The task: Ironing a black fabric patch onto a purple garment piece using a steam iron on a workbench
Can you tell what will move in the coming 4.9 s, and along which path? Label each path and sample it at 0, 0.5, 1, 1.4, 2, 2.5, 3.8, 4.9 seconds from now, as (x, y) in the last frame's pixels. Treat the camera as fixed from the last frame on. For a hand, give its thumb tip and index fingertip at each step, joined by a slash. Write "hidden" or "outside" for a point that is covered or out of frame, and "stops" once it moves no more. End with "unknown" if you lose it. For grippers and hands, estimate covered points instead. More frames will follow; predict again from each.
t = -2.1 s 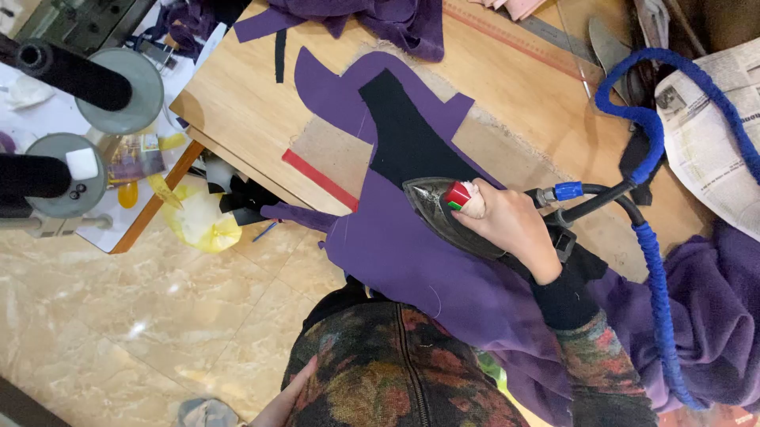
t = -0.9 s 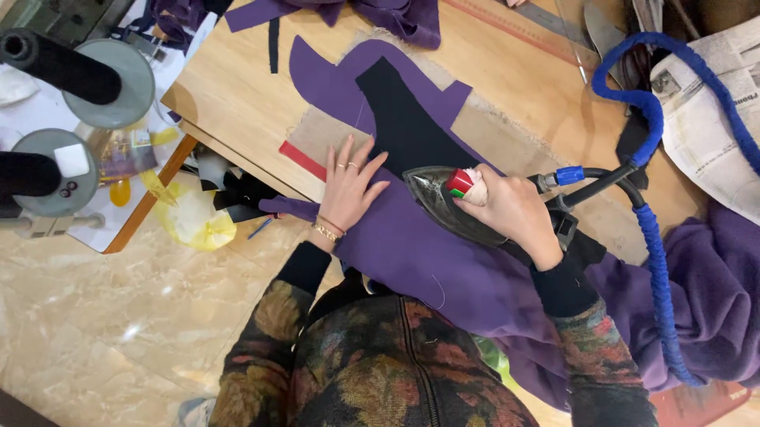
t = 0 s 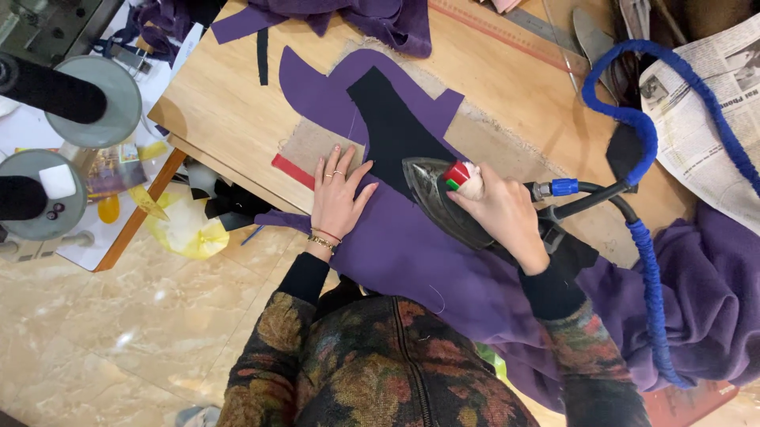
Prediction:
steam iron with red handle: (458, 199) (441, 155) stops
left hand: (377, 184)/(372, 162) (376, 183)/(372, 163) (373, 182)/(369, 163) (370, 180)/(363, 164) (366, 182)/(354, 161) (364, 182)/(350, 162) (365, 178)/(353, 160) (376, 185)/(365, 155)
right hand: (452, 203)/(474, 178) (433, 143)/(464, 123) (433, 141)/(466, 117) (433, 142)/(465, 120) (432, 139)/(465, 119) (433, 138)/(468, 123) (427, 148)/(444, 114) (431, 149)/(449, 126)

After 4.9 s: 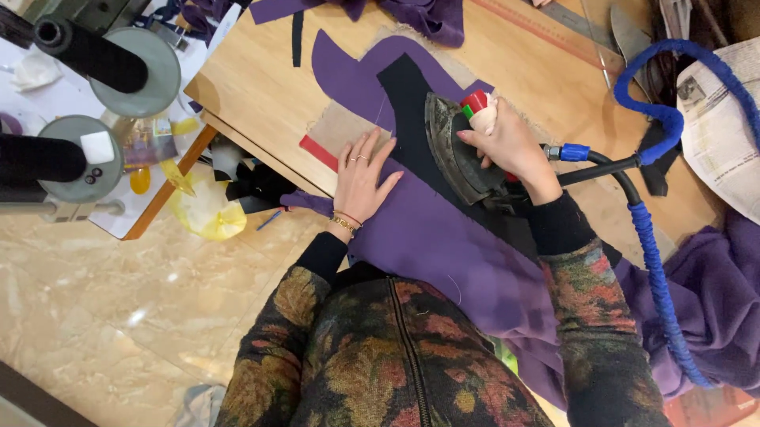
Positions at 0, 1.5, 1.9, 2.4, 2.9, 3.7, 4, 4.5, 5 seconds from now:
steam iron with red handle: (469, 148) (437, 178) (432, 172) stops
left hand: (402, 173)/(393, 142) (387, 159)/(381, 136) (383, 159)/(374, 135) stops
right hand: (461, 138)/(481, 117) (428, 184)/(436, 146) (430, 170)/(442, 144) (445, 158)/(450, 142) stops

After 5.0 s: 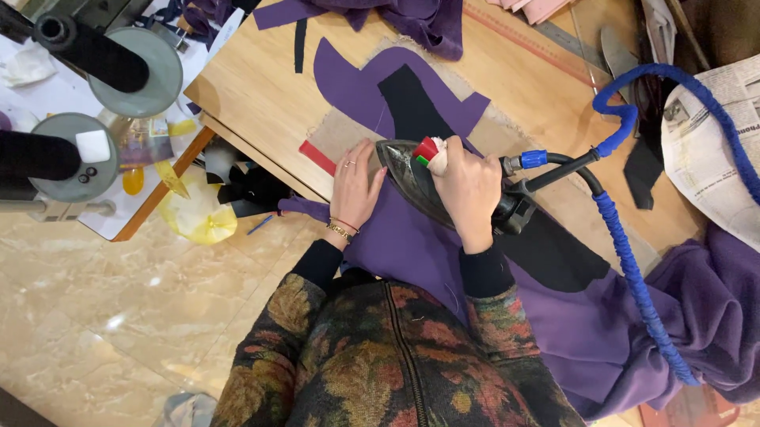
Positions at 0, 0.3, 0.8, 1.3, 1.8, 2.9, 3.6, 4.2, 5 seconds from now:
steam iron with red handle: (430, 178) (430, 179) (431, 179) (443, 192) (451, 161) (426, 102) (426, 111) (419, 122) (417, 122)
left hand: (386, 169)/(373, 145) (387, 169)/(374, 145) (387, 169)/(374, 145) (387, 169)/(375, 145) (408, 189)/(403, 161) (405, 186)/(400, 162) (405, 188)/(399, 164) stops
right hand: (441, 165)/(451, 155) (441, 164)/(452, 154) (440, 166)/(451, 154) (446, 182)/(466, 170) (462, 148)/(477, 138) (439, 78)/(457, 59) (433, 85)/(454, 65) (424, 101)/(440, 82) (428, 96)/(442, 82)

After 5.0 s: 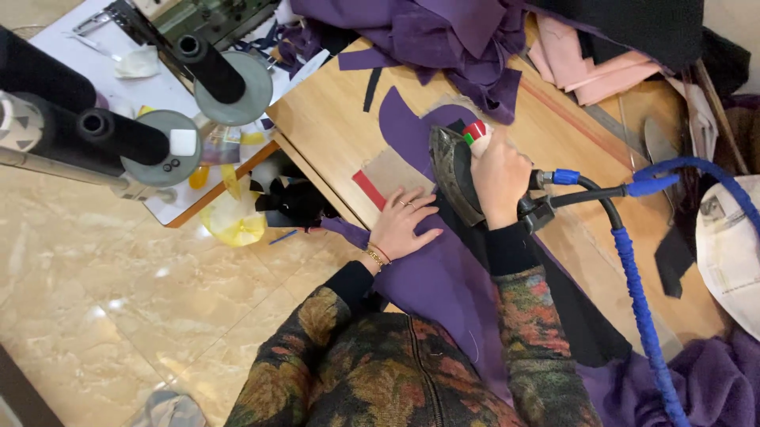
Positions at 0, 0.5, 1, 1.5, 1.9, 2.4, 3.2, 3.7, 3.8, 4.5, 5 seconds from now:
steam iron with red handle: (465, 172) (466, 172) (466, 172) (466, 172) (465, 172) (467, 171) (469, 174) (471, 217) (472, 216) (470, 218) (479, 187)
left hand: (442, 231)/(437, 210) (439, 228)/(435, 208) (439, 227)/(435, 209) (439, 226)/(435, 208) (439, 226)/(435, 209) (439, 226)/(434, 209) (438, 223)/(435, 209) (435, 224)/(427, 203) (435, 224)/(426, 201) (432, 222)/(424, 195) (445, 232)/(442, 201)
right hand: (479, 151)/(495, 142) (480, 149)/(495, 145) (482, 150)/(496, 144) (481, 150)/(496, 143) (480, 151)/(495, 144) (479, 150)/(496, 144) (469, 159)/(488, 139) (473, 212)/(489, 193) (473, 212)/(489, 195) (474, 212)/(490, 197) (489, 172)/(510, 165)

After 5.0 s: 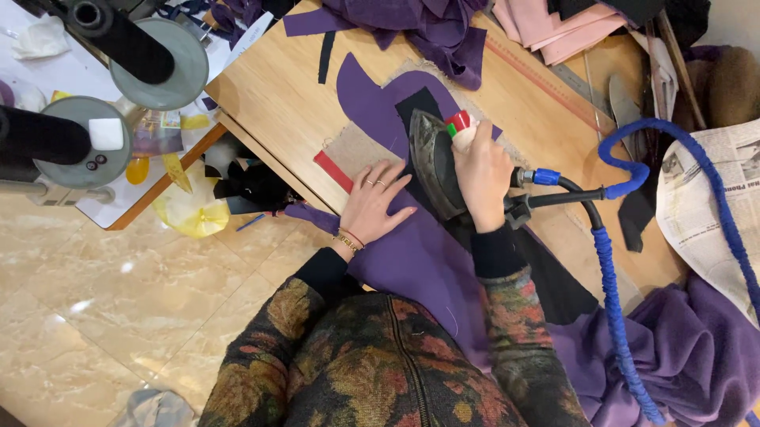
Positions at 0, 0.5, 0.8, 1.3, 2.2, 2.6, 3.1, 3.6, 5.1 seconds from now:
steam iron with red handle: (448, 160) (442, 117) (442, 117) (436, 127) (435, 131) (436, 129) (436, 130) (433, 134) (443, 201)
left hand: (416, 210)/(410, 177) (416, 207)/(412, 178) (416, 208)/(412, 179) (416, 207)/(412, 179) (354, 111)/(331, 102) (352, 103)/(347, 106) (390, 184)/(377, 158) (404, 206)/(395, 188) (406, 208)/(391, 184)
right hand: (457, 143)/(478, 134) (454, 95)/(474, 82) (454, 94)/(471, 83) (445, 103)/(460, 90) (445, 105)/(460, 92) (445, 103)/(460, 91) (446, 103)/(461, 91) (441, 111)/(453, 97) (451, 190)/(468, 181)

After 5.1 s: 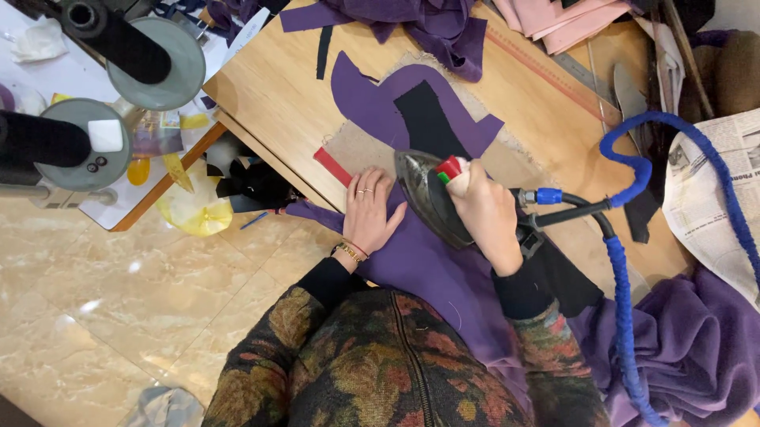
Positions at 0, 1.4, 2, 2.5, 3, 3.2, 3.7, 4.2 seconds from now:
steam iron with red handle: (444, 197) (462, 187) (454, 202) (452, 200) (454, 196) (454, 195) (465, 195) (465, 195)
left hand: (407, 204)/(392, 180) (408, 204)/(400, 172) (399, 205)/(394, 169) (400, 198)/(393, 173) (409, 197)/(401, 174) (416, 199)/(412, 173) (426, 245)/(435, 233) (420, 251)/(422, 245)
right hand: (452, 186)/(470, 176) (463, 179)/(481, 159) (459, 195)/(471, 177) (456, 192)/(470, 177) (460, 186)/(474, 176) (459, 185)/(474, 174) (420, 218)/(426, 202) (408, 244)/(410, 245)

